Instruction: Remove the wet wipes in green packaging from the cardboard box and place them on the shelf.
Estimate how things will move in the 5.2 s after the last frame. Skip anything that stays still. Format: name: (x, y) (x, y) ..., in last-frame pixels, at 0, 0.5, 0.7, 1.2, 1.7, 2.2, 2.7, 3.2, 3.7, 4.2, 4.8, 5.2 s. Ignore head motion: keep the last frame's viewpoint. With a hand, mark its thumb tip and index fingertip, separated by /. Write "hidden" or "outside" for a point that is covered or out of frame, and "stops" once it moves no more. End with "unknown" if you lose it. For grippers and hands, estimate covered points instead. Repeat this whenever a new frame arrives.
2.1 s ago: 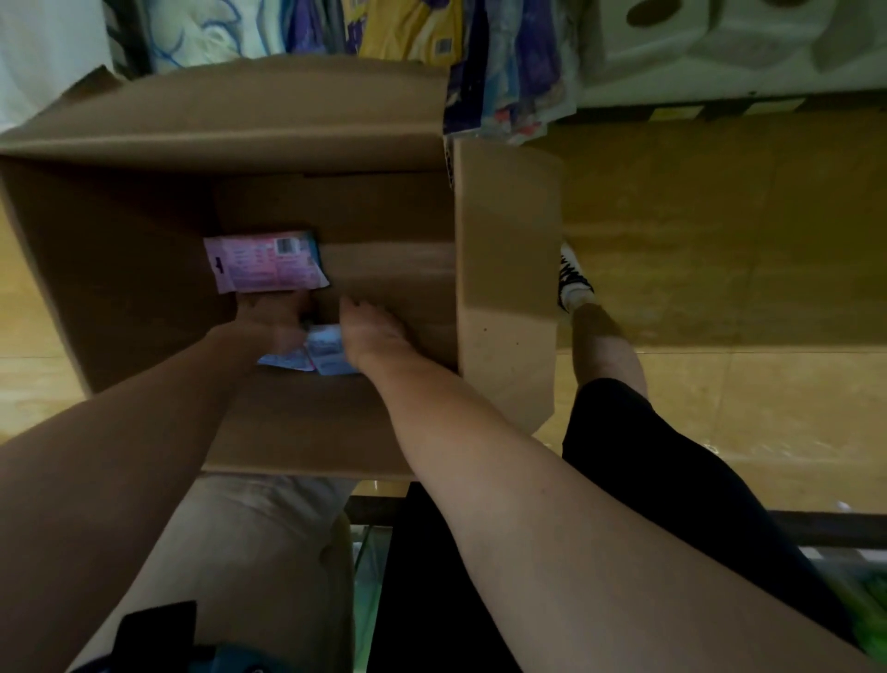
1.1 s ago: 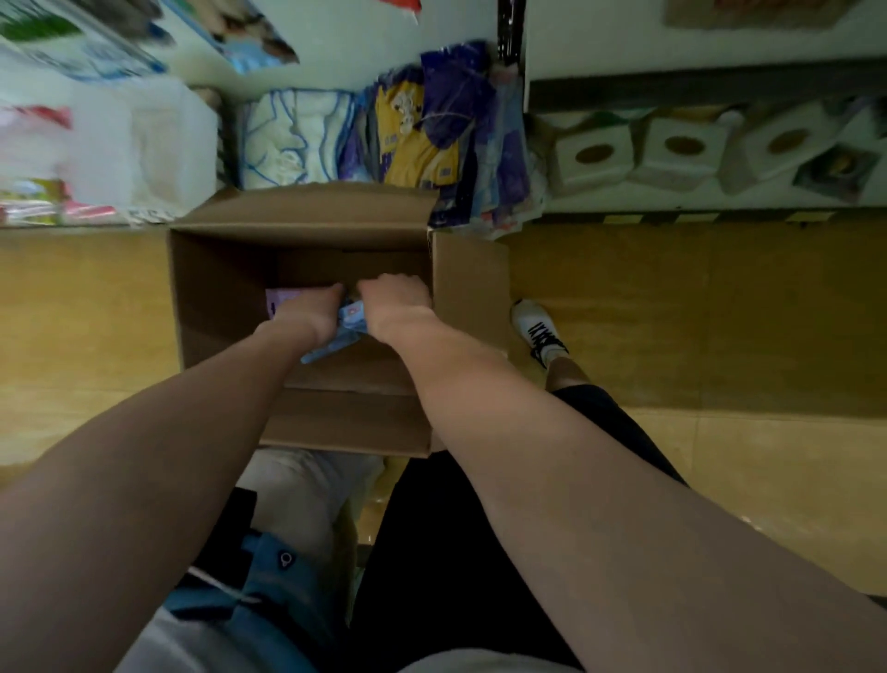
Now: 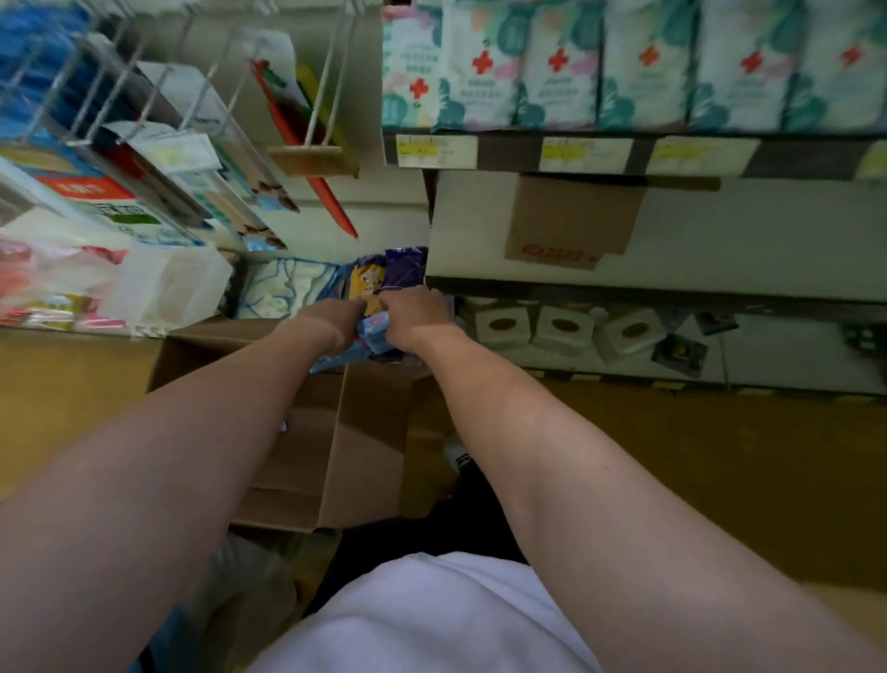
light blue wipes pack with red edges: (335, 357) (502, 393) (596, 394) outside outside outside outside outside outside outside stops
light blue wipes pack with red edges: (377, 332) (568, 399) (681, 414) outside outside outside outside outside outside outside outside outside
left hand: (349, 329)/(359, 311) (536, 378)/(533, 368) (652, 386)/(647, 377) outside outside outside outside outside outside outside outside outside
right hand: (391, 319)/(380, 305) (592, 407)/(587, 382) (714, 425)/(711, 407) outside outside outside outside outside outside outside outside outside

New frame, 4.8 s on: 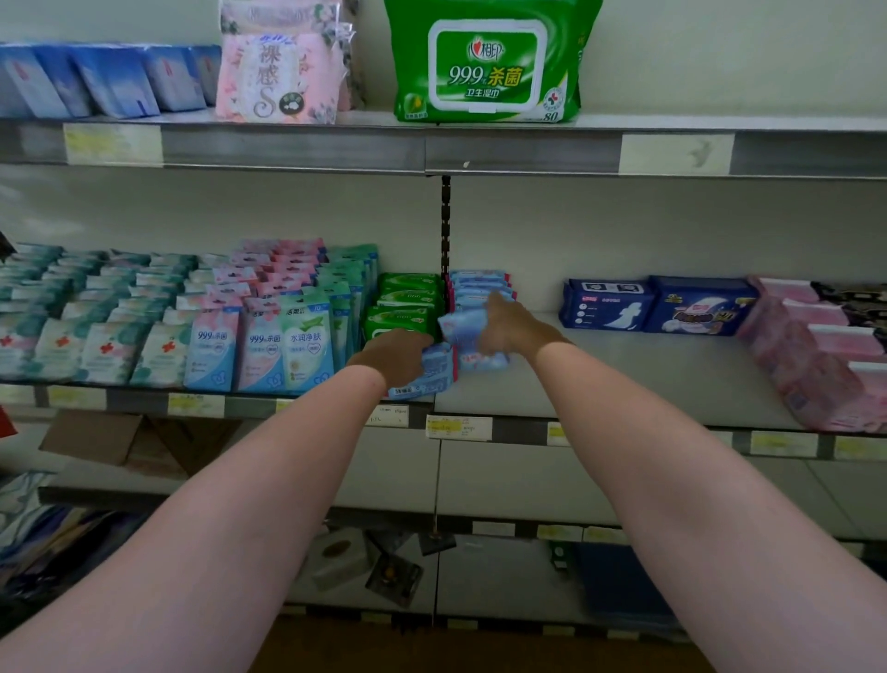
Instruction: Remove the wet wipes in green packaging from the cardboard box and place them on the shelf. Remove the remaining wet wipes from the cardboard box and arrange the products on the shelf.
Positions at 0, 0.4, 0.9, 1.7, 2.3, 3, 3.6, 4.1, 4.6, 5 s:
light blue wipes pack with red edges: (424, 373) (424, 371) (435, 378) (434, 366) (477, 358) stops
left hand: (420, 363)/(430, 342) (419, 363)/(429, 341) (412, 353)/(438, 356) (431, 377)/(445, 333) (474, 346)/(492, 329) (393, 363)/(400, 350) (88, 573)/(101, 558) outside outside outside
right hand: (481, 347)/(490, 296) (496, 339)/(478, 312) (478, 343)/(485, 304) (473, 349)/(479, 330) (510, 349)/(522, 320) (417, 373)/(426, 369) (138, 553)/(144, 539) outside outside outside

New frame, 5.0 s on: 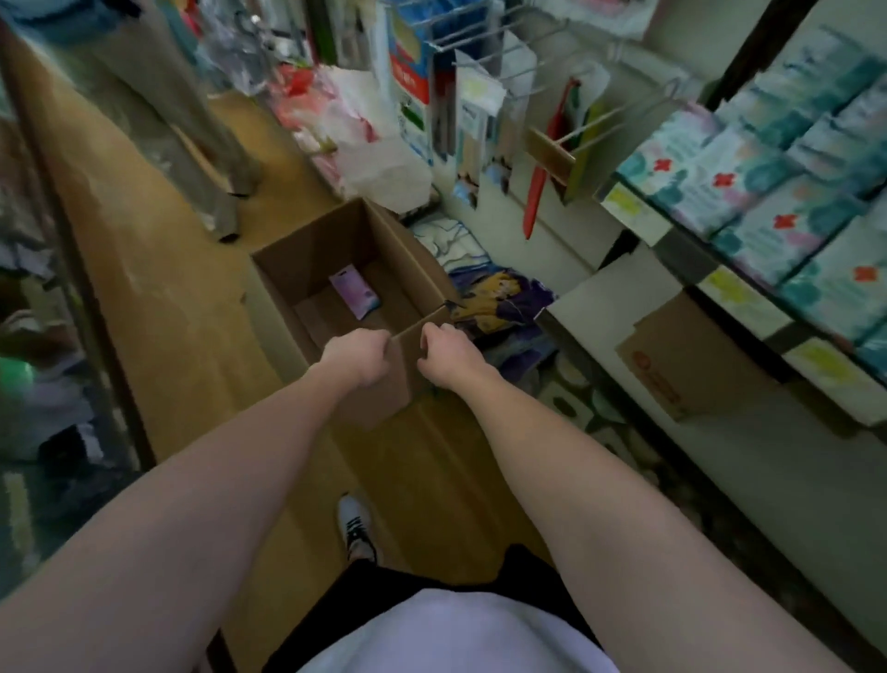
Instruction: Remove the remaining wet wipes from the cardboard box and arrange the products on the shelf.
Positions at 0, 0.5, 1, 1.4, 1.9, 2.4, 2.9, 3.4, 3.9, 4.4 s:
pink and blue wipes pack: (353, 290) (353, 290) (353, 290) (353, 290) (361, 296) (349, 286) (372, 281) (427, 357) (568, 430) (789, 487)
left hand: (383, 355)/(385, 354) (355, 312)/(362, 306) (342, 301)/(350, 301) (330, 284)/(348, 278) (346, 296)/(369, 288) (327, 288)/(357, 274) (355, 273)/(387, 264) (425, 343)/(444, 345) (563, 414)/(597, 418) (767, 476)/outside
right hand: (420, 358)/(425, 340) (373, 331)/(387, 316) (355, 315)/(375, 307) (343, 303)/(368, 299) (352, 308)/(380, 306) (347, 300)/(375, 295) (380, 302)/(419, 287) (457, 398)/(498, 385) (631, 528)/(698, 520) (877, 615)/outside

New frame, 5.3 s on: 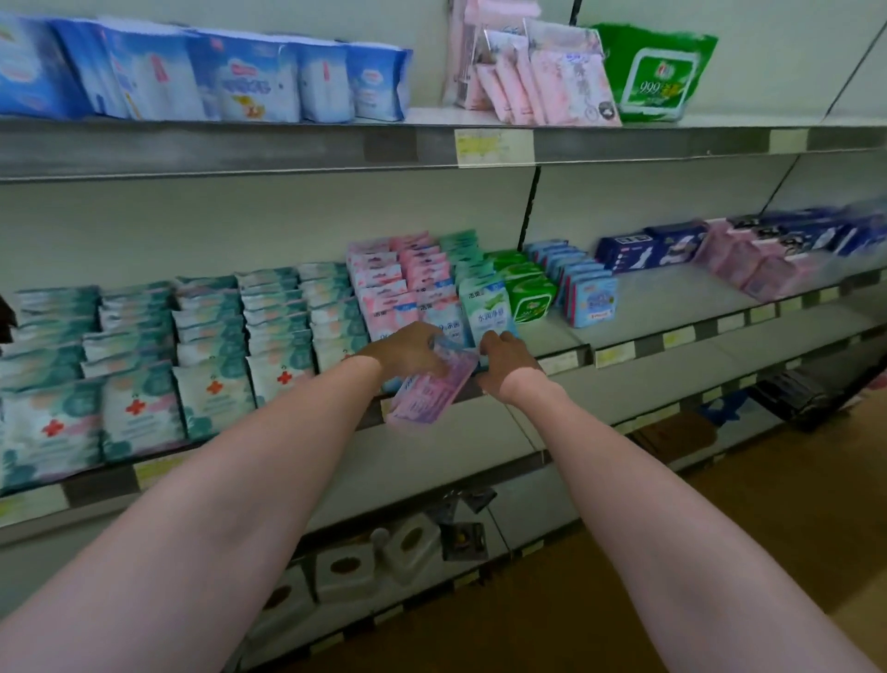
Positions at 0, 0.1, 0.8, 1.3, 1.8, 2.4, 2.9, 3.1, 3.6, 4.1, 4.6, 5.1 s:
pink and blue wipes pack: (432, 386) (442, 391) (475, 386) (470, 394) (444, 372) (446, 347) (421, 314) (434, 315) (449, 339) stops
left hand: (450, 377)/(435, 363) (455, 378)/(444, 361) (461, 371)/(462, 333) (459, 364)/(457, 364) (440, 365)/(430, 348) (425, 336)/(435, 322) (416, 326)/(407, 304) (428, 317)/(417, 303) (440, 347)/(419, 332) (431, 343)/(416, 328) (409, 348)/(403, 333) (262, 384)/(255, 363)
right hand: (479, 372)/(486, 348) (487, 363)/(492, 342) (494, 347)/(488, 326) (481, 353)/(477, 331) (474, 360)/(470, 341) (482, 340)/(479, 322) (477, 332)/(471, 313) (474, 333)/(468, 311) (486, 335)/(483, 319) (485, 338)/(482, 323) (464, 347)/(460, 331) (327, 379)/(321, 357)

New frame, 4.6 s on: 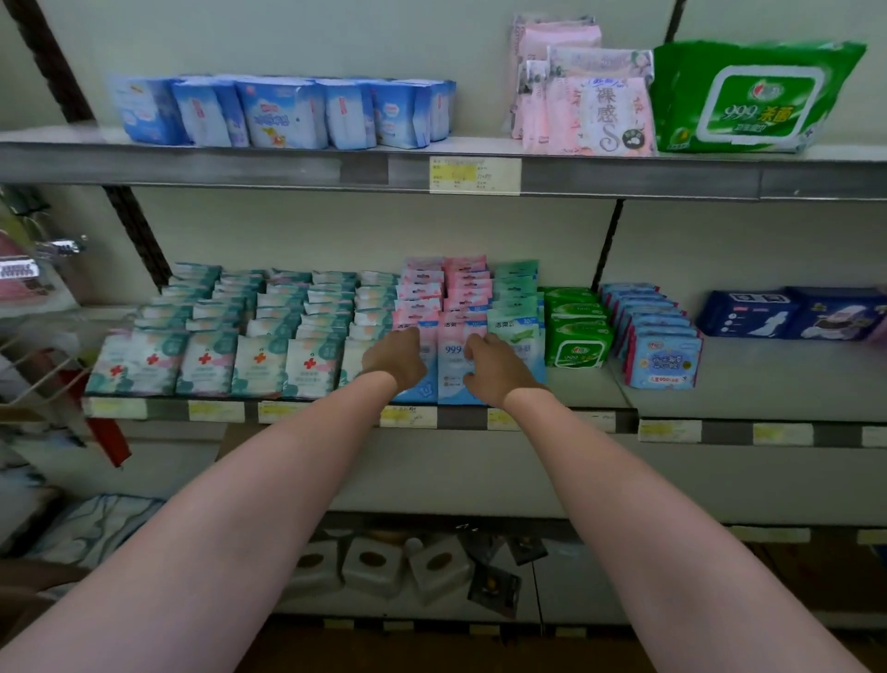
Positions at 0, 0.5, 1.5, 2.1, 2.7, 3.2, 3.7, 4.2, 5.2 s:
green and white red-cross wipes pack: (154, 362) (154, 362) (146, 359) (131, 360) (114, 359) (112, 360) (122, 348) (134, 338) (122, 354)
left hand: (413, 362)/(416, 347) (276, 362)/(280, 344) (99, 362)/(106, 355) (96, 343)/(99, 356) (101, 372)/(102, 353) (103, 391)/(118, 358) (130, 374)/(124, 347) (151, 361)/(147, 331) (143, 381)/(156, 322)
right hand: (468, 374)/(471, 357) (326, 371)/(330, 351) (144, 367)/(166, 322) (130, 371)/(145, 328) (122, 363)/(144, 330) (120, 372)/(157, 343) (153, 358)/(163, 317) (164, 337)/(170, 310) (186, 367)/(185, 329)

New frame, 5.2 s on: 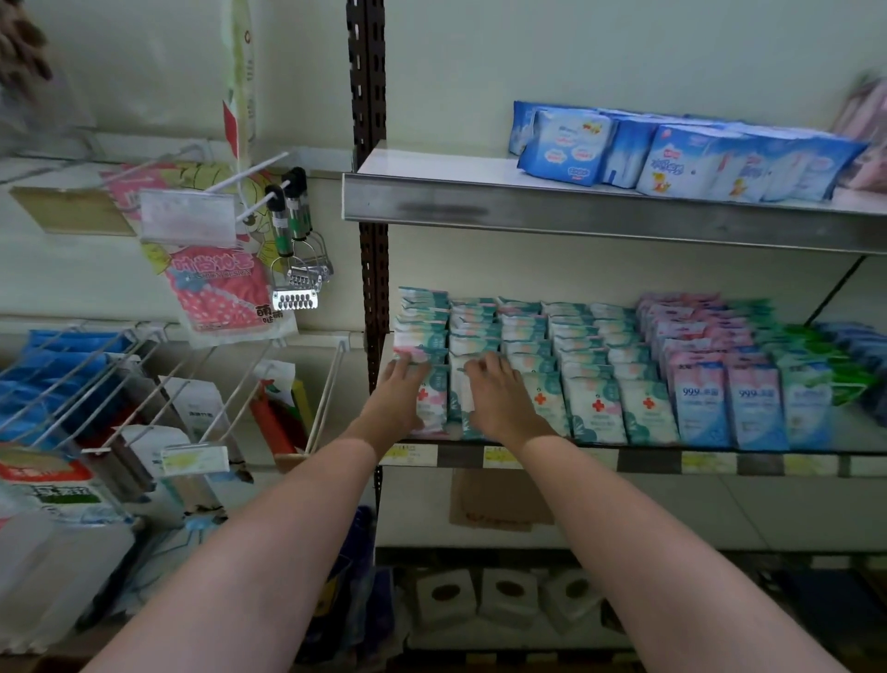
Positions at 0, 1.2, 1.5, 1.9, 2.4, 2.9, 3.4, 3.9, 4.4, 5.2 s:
green and white red-cross wipes pack: (475, 398) (470, 380) (470, 379) (473, 382) (478, 384) stops
green and white red-cross wipes pack: (543, 402) (543, 402) (543, 402) (543, 402) (543, 402) (543, 402) (537, 397) (528, 377) (536, 380) (534, 382)
green and white red-cross wipes pack: (597, 409) (597, 409) (597, 409) (597, 409) (597, 409) (597, 409) (597, 409) (597, 409) (597, 409) (587, 388)
left hand: (422, 424)/(427, 359) (428, 406)/(436, 341) (434, 409)/(437, 337) (421, 402)/(433, 322) (425, 407)/(436, 319) (464, 385)/(460, 312) (477, 407)/(487, 331) (473, 397)/(487, 329) (539, 378)/(531, 322) (534, 403)/(535, 333)
right hand: (478, 410)/(469, 367) (467, 397)/(467, 342) (468, 396)/(464, 345) (467, 398)/(469, 334) (468, 400)/(467, 321) (476, 389)/(496, 320) (532, 420)/(523, 345) (526, 387)/(515, 326) (552, 388)/(554, 322) (572, 404)/(567, 327)

